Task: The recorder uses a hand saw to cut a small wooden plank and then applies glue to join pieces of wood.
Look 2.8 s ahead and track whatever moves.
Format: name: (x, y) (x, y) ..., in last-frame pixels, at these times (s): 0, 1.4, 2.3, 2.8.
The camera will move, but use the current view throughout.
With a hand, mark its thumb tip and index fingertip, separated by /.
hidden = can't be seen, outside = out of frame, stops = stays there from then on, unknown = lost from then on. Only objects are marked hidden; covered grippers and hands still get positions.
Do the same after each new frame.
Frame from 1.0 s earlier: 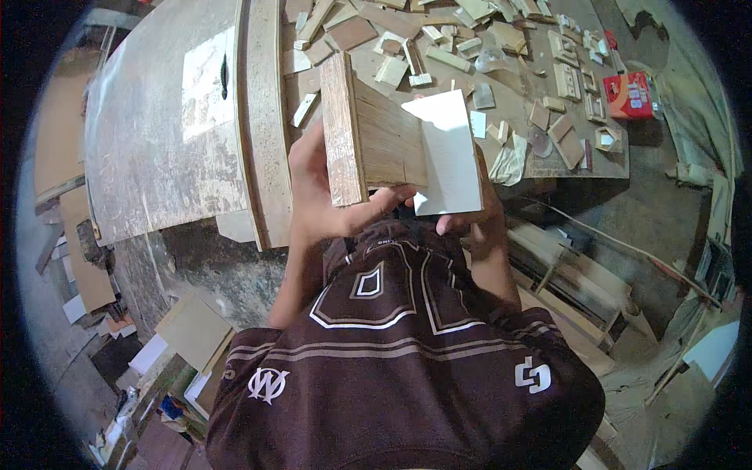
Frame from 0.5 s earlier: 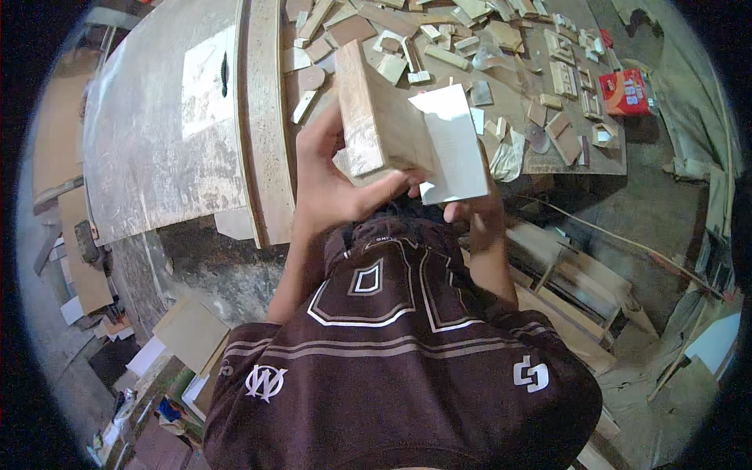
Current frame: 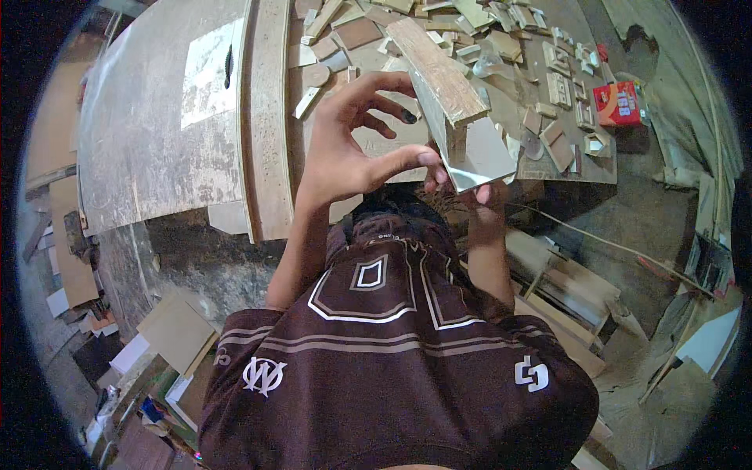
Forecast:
I-shaped wooden assembly with white panel: (452, 117) (442, 116) (401, 119) (392, 134)
left hand: (433, 157)/(417, 89) (439, 149)/(414, 94) (308, 78)/(367, 91) (339, 105)/(367, 114)
right hand: (484, 196)/(445, 140) (473, 193)/(457, 125) (418, 187)/(443, 104) (412, 184)/(429, 116)

